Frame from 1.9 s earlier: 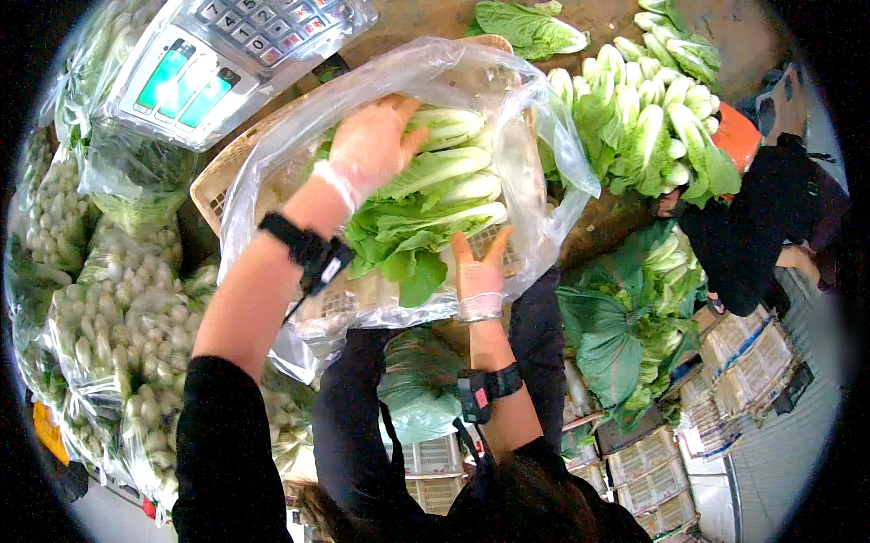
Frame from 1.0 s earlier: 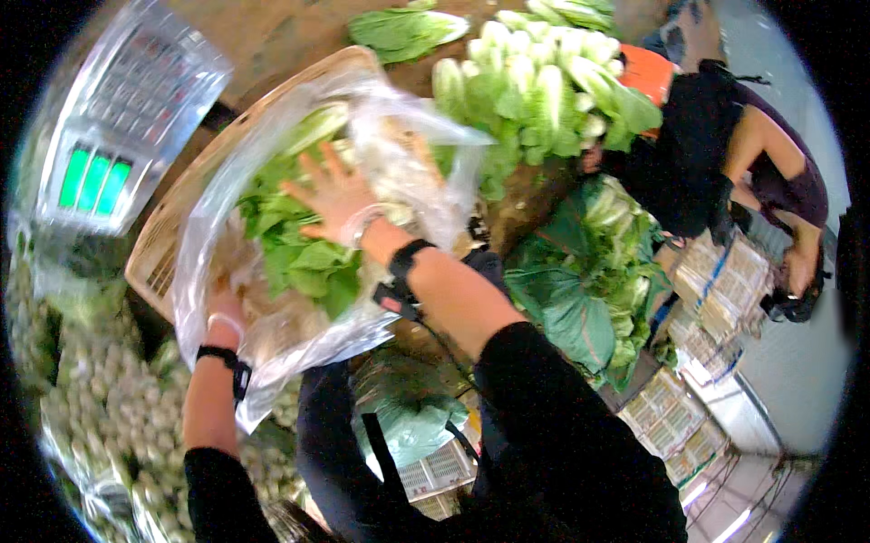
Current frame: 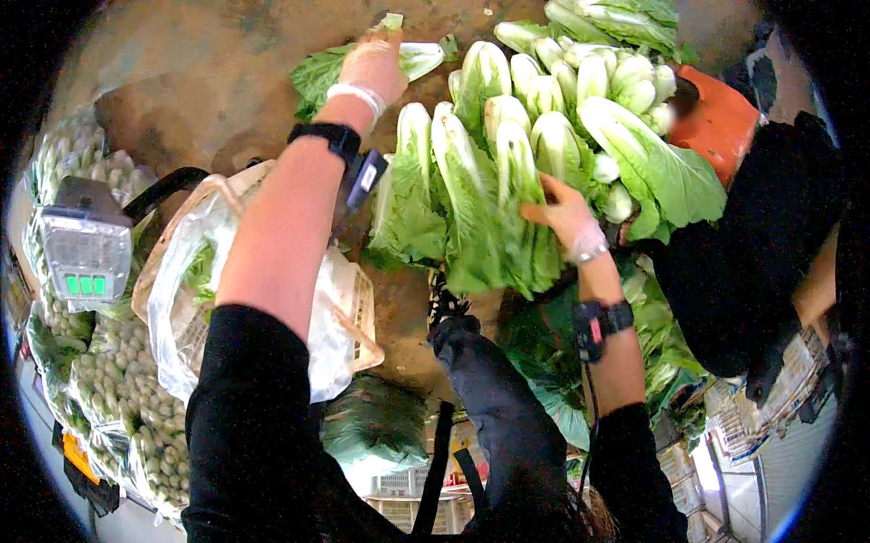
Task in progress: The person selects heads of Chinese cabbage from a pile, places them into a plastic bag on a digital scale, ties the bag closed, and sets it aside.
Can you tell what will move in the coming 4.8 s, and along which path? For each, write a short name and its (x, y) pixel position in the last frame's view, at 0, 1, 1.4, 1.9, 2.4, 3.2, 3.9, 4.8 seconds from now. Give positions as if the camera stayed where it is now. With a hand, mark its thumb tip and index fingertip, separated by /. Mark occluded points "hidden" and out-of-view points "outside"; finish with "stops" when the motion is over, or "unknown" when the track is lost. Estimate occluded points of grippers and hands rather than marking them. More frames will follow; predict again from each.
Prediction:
single Chinese cabbage head: (360, 72) (438, 177) (413, 221) hidden hidden hidden hidden hidden
bunch of Chinese cabbage: (469, 197) (469, 206) (443, 237) (434, 218) (449, 218) (433, 229) (430, 232) (411, 201)
left hand: (401, 69)/(395, 29) (453, 153)/(444, 144) (422, 208)/(393, 190) (440, 207)/(368, 193) (409, 197)/(407, 199) (371, 214)/(408, 207) (381, 202)/(413, 207) (370, 178)/(373, 175)
right hand: (522, 212)/(525, 177) (486, 209)/(500, 178) (458, 241)/(471, 201) (456, 158)/(450, 138) (448, 154)/(452, 129) (430, 225)/(456, 208) (439, 214)/(468, 192) (436, 166)/(441, 143)

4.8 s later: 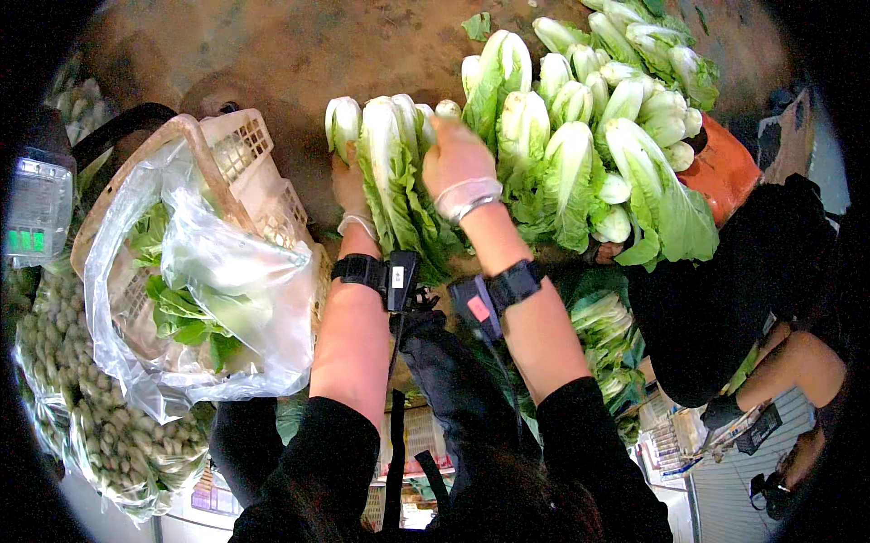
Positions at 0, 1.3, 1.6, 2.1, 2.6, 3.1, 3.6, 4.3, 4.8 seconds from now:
clear plastic bag: (197, 278) (197, 278) (197, 278) (197, 278) (197, 278) (180, 283) (98, 346) (200, 258) (150, 302)
bunch of Chinese cabbage: (390, 176) outside (170, 408) (167, 281) (202, 246) (180, 266) (169, 293) (162, 285) (162, 285)
left hand: (349, 144)/(351, 141) (317, 512)/(330, 407) (175, 410)/(176, 377) (185, 312)/(192, 295) (239, 281)/(250, 278) (115, 260)/(113, 243) (53, 340)/(49, 329) (178, 305)/(166, 275) (195, 375)/(196, 352)

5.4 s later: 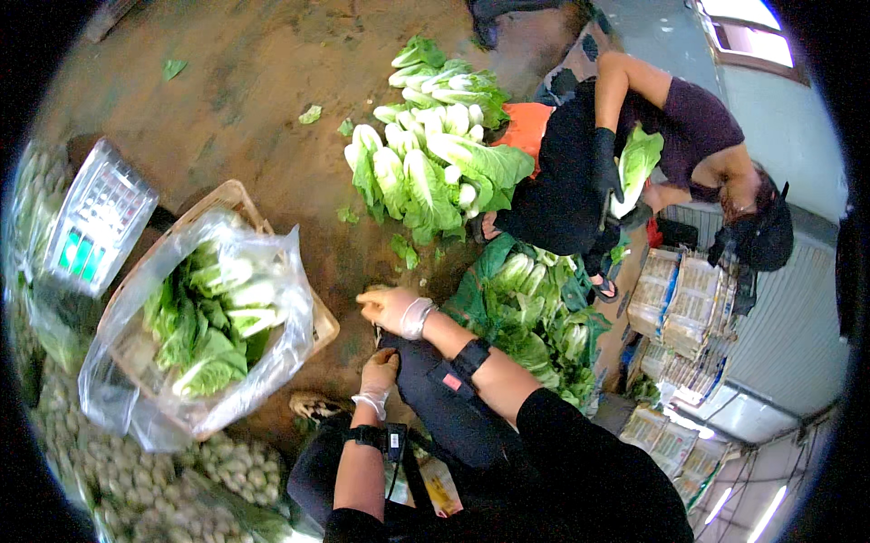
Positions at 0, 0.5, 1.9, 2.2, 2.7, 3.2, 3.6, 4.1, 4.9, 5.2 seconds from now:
bunch of Chinese cabbage: (421, 183) (428, 171) (392, 212) (379, 188) (368, 200) (353, 207) (351, 208) (353, 219) (225, 399) (175, 373)
left hand: (395, 355)/(393, 352) (378, 308)/(374, 300) (383, 200)/(369, 188) (361, 150)/(364, 152) (344, 180)/(350, 172) (315, 190)/(327, 185) (302, 200)/(319, 198) (308, 220)/(317, 209) (202, 429)/(189, 368) (176, 400)/(169, 362)
right hand: (363, 307)/(359, 294) (467, 143)/(477, 122) (391, 195)/(394, 168) (373, 143)/(366, 143) (367, 177)/(366, 152) (341, 180)/(344, 166) (348, 150)/(357, 143) (352, 171)/(346, 160) (154, 369)/(148, 344) (147, 374)/(123, 353)

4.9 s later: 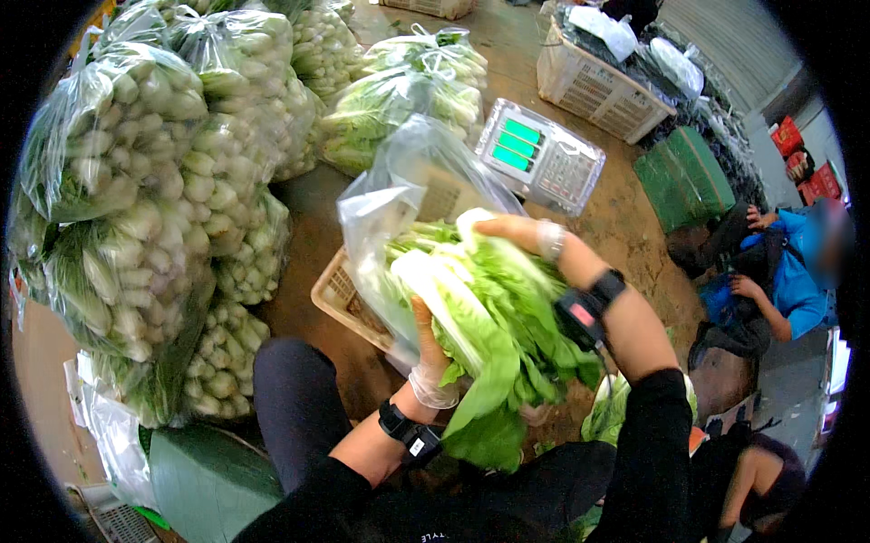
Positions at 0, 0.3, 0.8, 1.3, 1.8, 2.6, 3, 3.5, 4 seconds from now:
clear plastic bag: (415, 204) (415, 204) (448, 253) (389, 200) (481, 264) (504, 292) stops
bunch of Chinese cabbage: (483, 319) (422, 259) (450, 264) (433, 280) (438, 266) (505, 289) stops
bunch of Chinese cabbage: hidden hidden (634, 412) (634, 412) (634, 412) (634, 412) (634, 412) (612, 425) (607, 413)
left hand: (406, 294)/(468, 275) (370, 263)/(397, 255) (398, 283)/(369, 262) (285, 188)/(279, 132) (221, 119)/(200, 83) (398, 236)/(414, 207) (552, 329)/(548, 307) (629, 422)/(621, 418) (620, 415)/(619, 410)
right hand: (476, 228)/(463, 223) (394, 224)/(390, 195) (421, 299)/(424, 245) (419, 297)/(417, 244) (397, 310)/(387, 253) (600, 306)/(601, 301) (593, 440)/(589, 438) (631, 437)/(632, 433) (643, 443)/(655, 437)

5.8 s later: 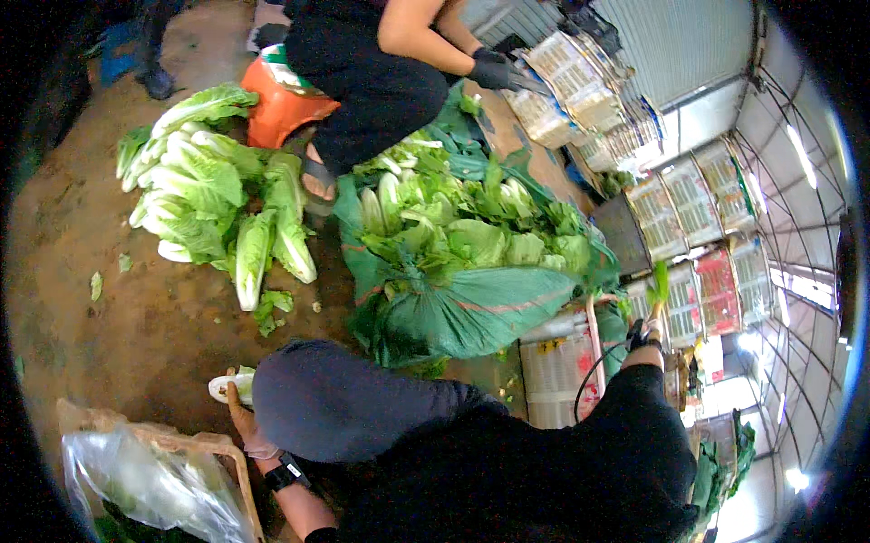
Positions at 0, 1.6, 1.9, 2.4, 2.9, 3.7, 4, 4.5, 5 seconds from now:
bunch of Chinese cabbage: (242, 388) (287, 295) (271, 271) (213, 259) (206, 270) (216, 259) (206, 241) (210, 258) (200, 264)
left hand: (244, 382)/(252, 368) (289, 313)/(295, 304) (271, 312)/(263, 302) (177, 251)/(189, 248) (167, 280)/(183, 269) (190, 250)/(167, 261) (190, 253)/(164, 266) (177, 289)/(192, 272) (168, 302)/(189, 274)
right hand: (664, 298)/(654, 303) (280, 275)/(269, 271) (252, 299)/(241, 279) (184, 254)/(180, 223) (291, 227)/(297, 214) (216, 155)/(225, 129) (196, 210)/(203, 179) (194, 261)/(181, 218) (196, 268)/(169, 230)

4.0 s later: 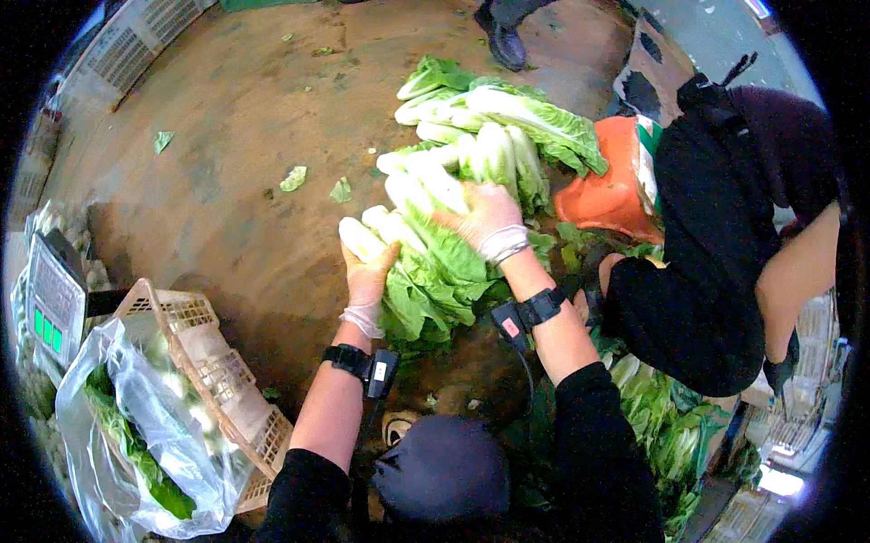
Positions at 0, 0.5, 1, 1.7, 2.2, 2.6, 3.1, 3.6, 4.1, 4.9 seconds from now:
bunch of Chinese cabbage: (421, 265) (413, 289) (398, 289) (399, 297) (407, 292) (395, 326) (404, 312) (405, 329) (514, 378) (130, 509)
left hand: (396, 246)/(360, 223) (352, 268)/(382, 258) (331, 275)/(377, 260) (344, 289)/(382, 275) (355, 296)/(385, 283) (347, 326)/(377, 309) (354, 319)/(380, 304) (346, 344)/(379, 329) (428, 445)/(390, 306) (76, 468)/(118, 454)
right hand: (438, 217)/(472, 186) (392, 269)/(417, 201) (388, 279)/(393, 201) (392, 235)/(414, 170) (389, 235)/(425, 196) (383, 275)/(405, 228) (390, 253)/(414, 220) (385, 282)/(390, 267) (531, 314)/(537, 249) (202, 510)/(181, 481)

